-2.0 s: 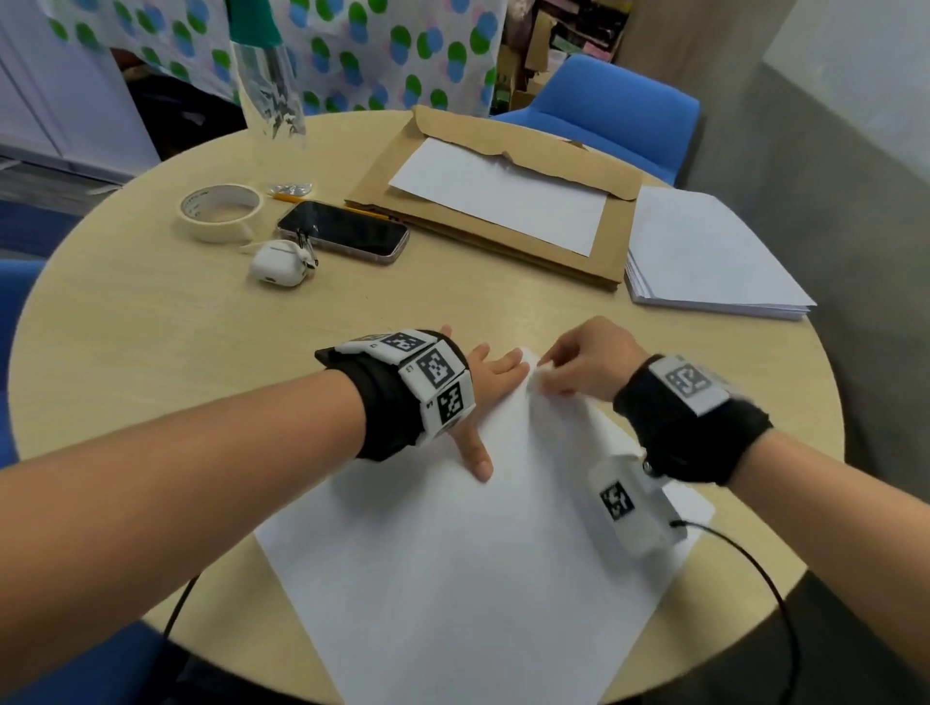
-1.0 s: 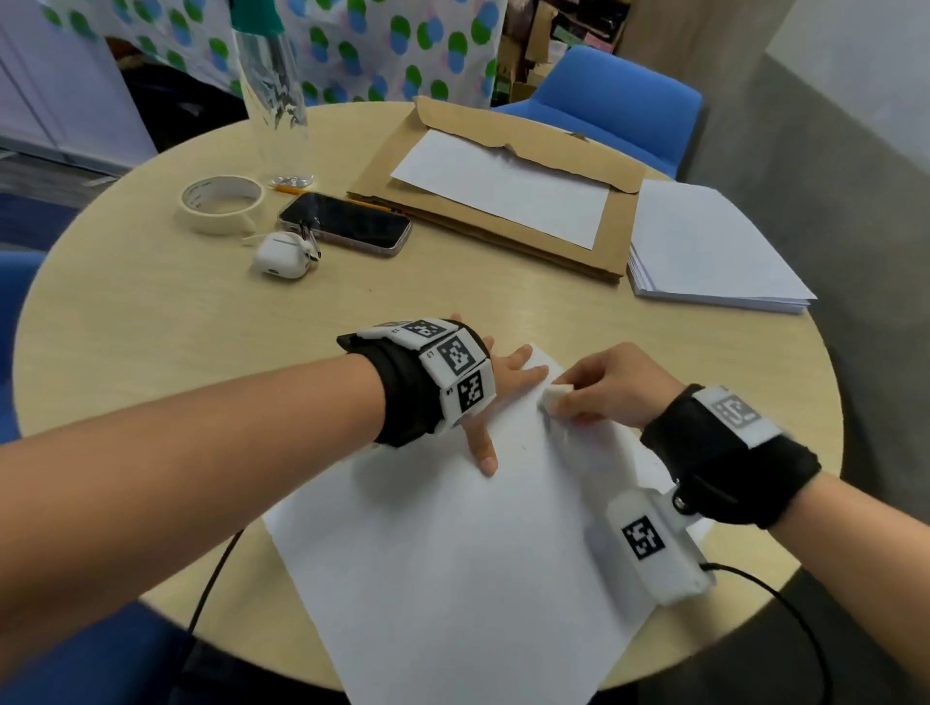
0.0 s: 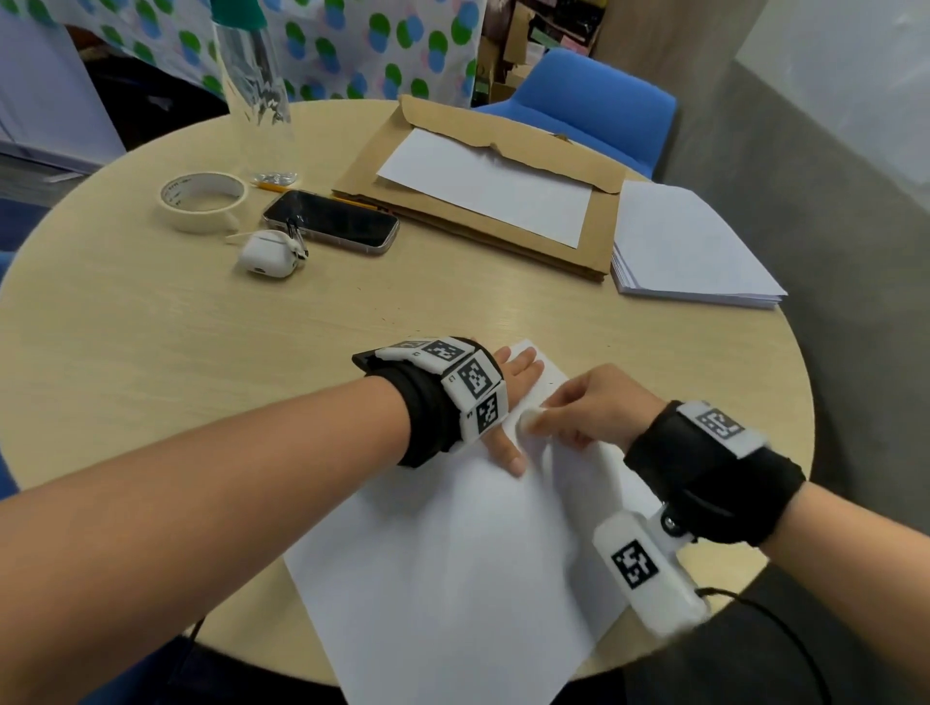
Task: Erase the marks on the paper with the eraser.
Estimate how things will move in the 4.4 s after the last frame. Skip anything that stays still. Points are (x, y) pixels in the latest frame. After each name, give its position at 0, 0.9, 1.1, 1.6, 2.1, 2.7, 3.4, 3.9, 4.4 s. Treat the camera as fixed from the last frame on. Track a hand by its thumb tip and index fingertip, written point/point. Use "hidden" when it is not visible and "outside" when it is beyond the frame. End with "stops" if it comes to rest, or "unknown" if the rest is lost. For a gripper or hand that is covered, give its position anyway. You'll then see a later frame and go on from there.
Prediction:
small white eraser: (530, 422) (556, 388) (542, 426) (539, 449) (553, 424) (562, 381) (543, 426) (528, 444) (521, 415)
left hand: (516, 472)/(537, 356) (520, 469)/(540, 353) (519, 468)/(538, 351) (518, 471)/(536, 351) (516, 470)/(547, 360) (518, 474)/(546, 356) (518, 475)/(535, 351) (512, 442)/(536, 335) (512, 452)/(532, 341)
right hand: (528, 428)/(543, 430) (549, 397)/(563, 395) (534, 439)/(551, 439) (532, 462)/(545, 459) (554, 432)/(563, 427) (556, 389)/(568, 386) (536, 435)/(549, 434) (522, 459)/(535, 458) (516, 426)/(530, 427)

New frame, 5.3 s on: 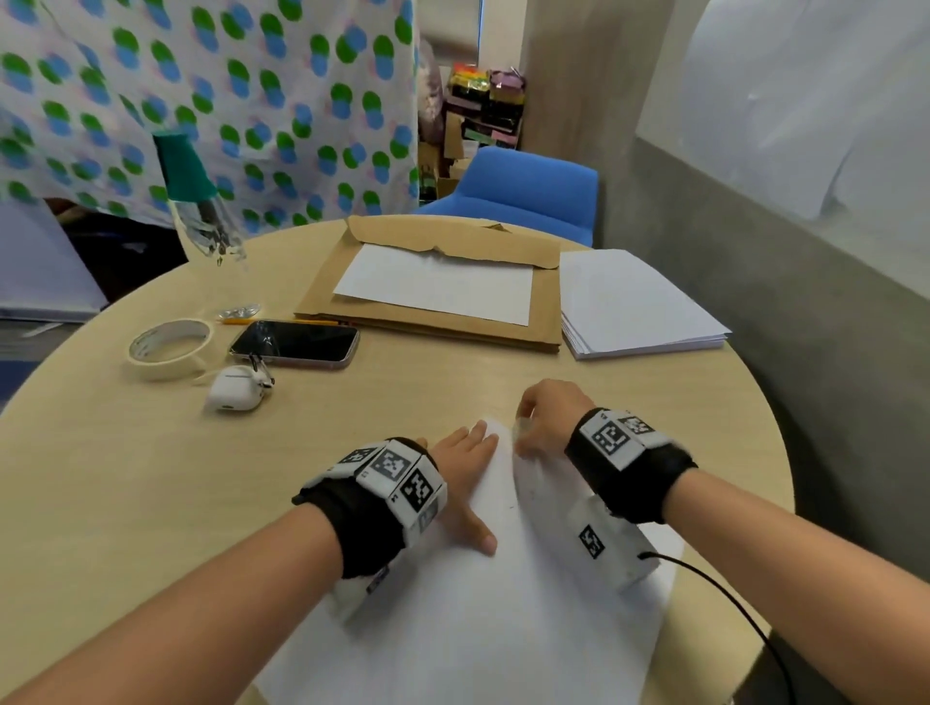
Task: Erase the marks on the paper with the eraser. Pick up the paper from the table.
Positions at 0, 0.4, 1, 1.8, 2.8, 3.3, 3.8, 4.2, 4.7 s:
white paper sheet: (487, 611) (487, 611) (487, 611) (487, 611) (479, 596) (480, 604) (483, 447) (473, 304) (399, 278)
small white eraser: (520, 429) (594, 458) (603, 468) (605, 472) (600, 474) (597, 471) hidden hidden hidden
left hand: (496, 545)/(495, 425) (522, 509)/(552, 453) (555, 576)/(549, 485) (442, 505)/(421, 423) (478, 462)/(445, 422) (504, 454)/(476, 448) (412, 321)/(418, 289) (377, 275)/(372, 244) (283, 208)/(285, 214)
right hand: (515, 444)/(519, 420) (581, 439)/(576, 445) (594, 459)/(595, 470) (597, 458)/(599, 473) (593, 463)/(596, 473) (589, 460)/(593, 473) (606, 385)/(633, 365) (593, 295)/(588, 288) (588, 256)/(588, 274)

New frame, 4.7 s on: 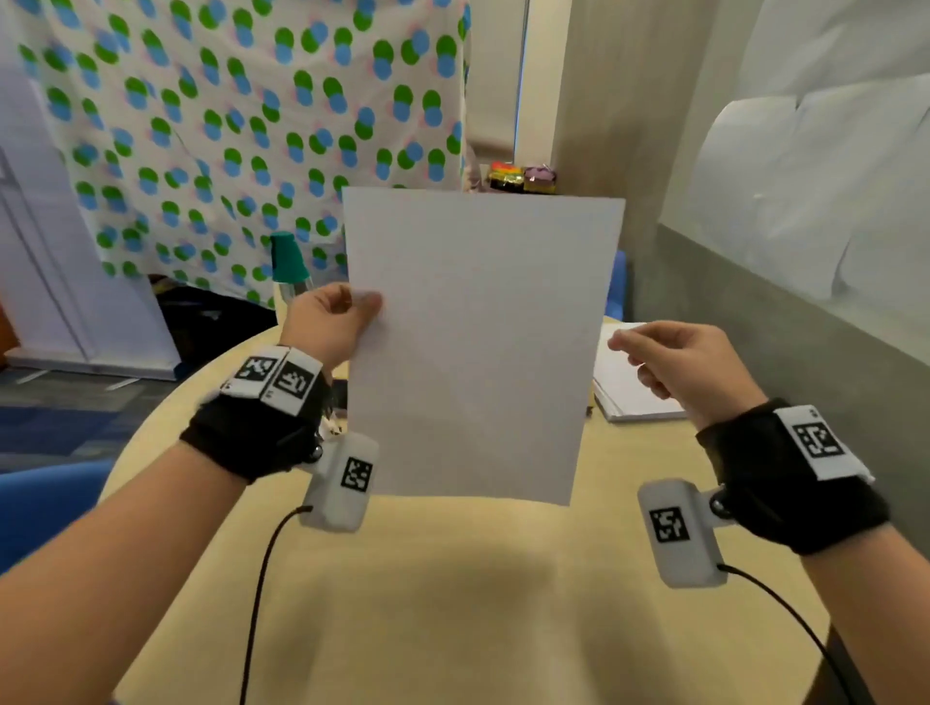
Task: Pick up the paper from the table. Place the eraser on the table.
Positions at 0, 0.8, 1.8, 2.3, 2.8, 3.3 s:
white paper sheet: (477, 346) (195, 635) (212, 538) stops
small white eraser: hidden (525, 433) (408, 434) (355, 435) stops
left hand: (376, 292)/(379, 298) (120, 547)/(132, 515) (393, 409)/(387, 413) (346, 406)/(346, 397) unknown
right hand: (612, 331)/(613, 346) (501, 428)/(510, 406) (414, 416)/(427, 423) (339, 488)/(363, 450) unknown

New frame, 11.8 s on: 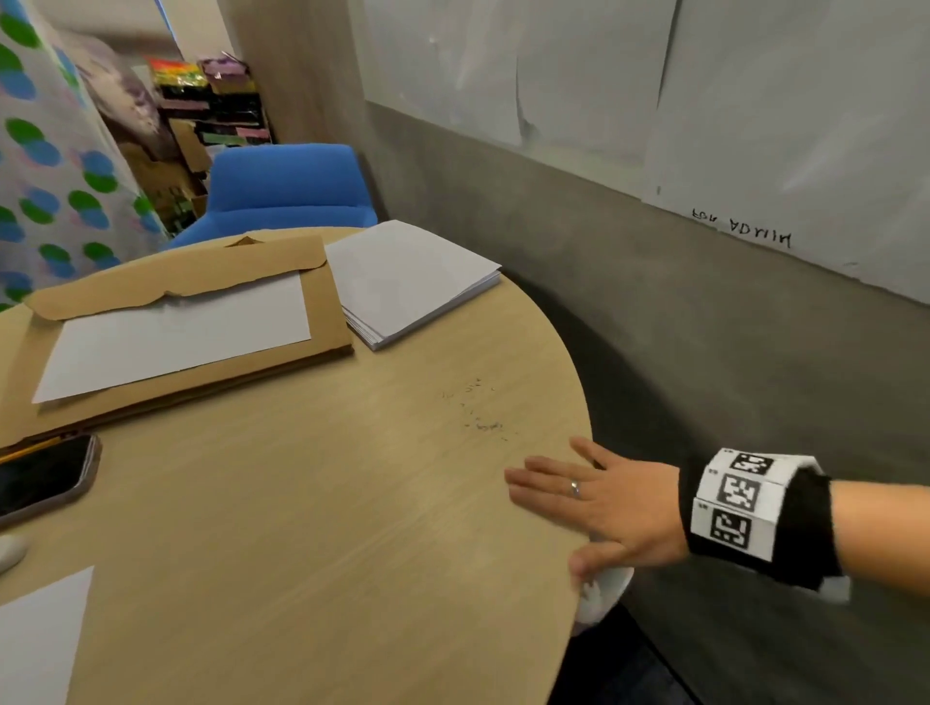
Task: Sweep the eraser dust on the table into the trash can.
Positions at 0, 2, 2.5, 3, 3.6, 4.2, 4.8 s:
white trash can: (603, 596) hidden hidden hidden (624, 460) (637, 482) (648, 476)
dark eraser dust: (481, 411) (481, 411) (481, 411) (481, 411) (491, 390) hidden hidden

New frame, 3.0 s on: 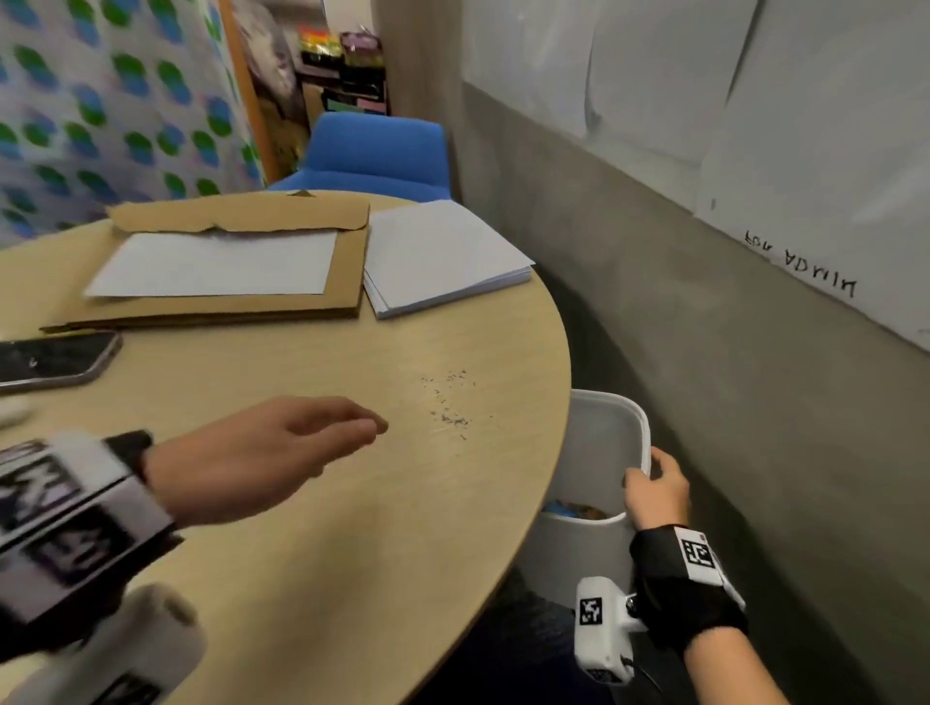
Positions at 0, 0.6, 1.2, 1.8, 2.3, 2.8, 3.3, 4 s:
white trash can: hidden (599, 499) (601, 526) (613, 523) (597, 518) (603, 522) (604, 527) (612, 550)
dark eraser dust: (452, 404) (469, 383) hidden hidden hidden hidden hidden hidden

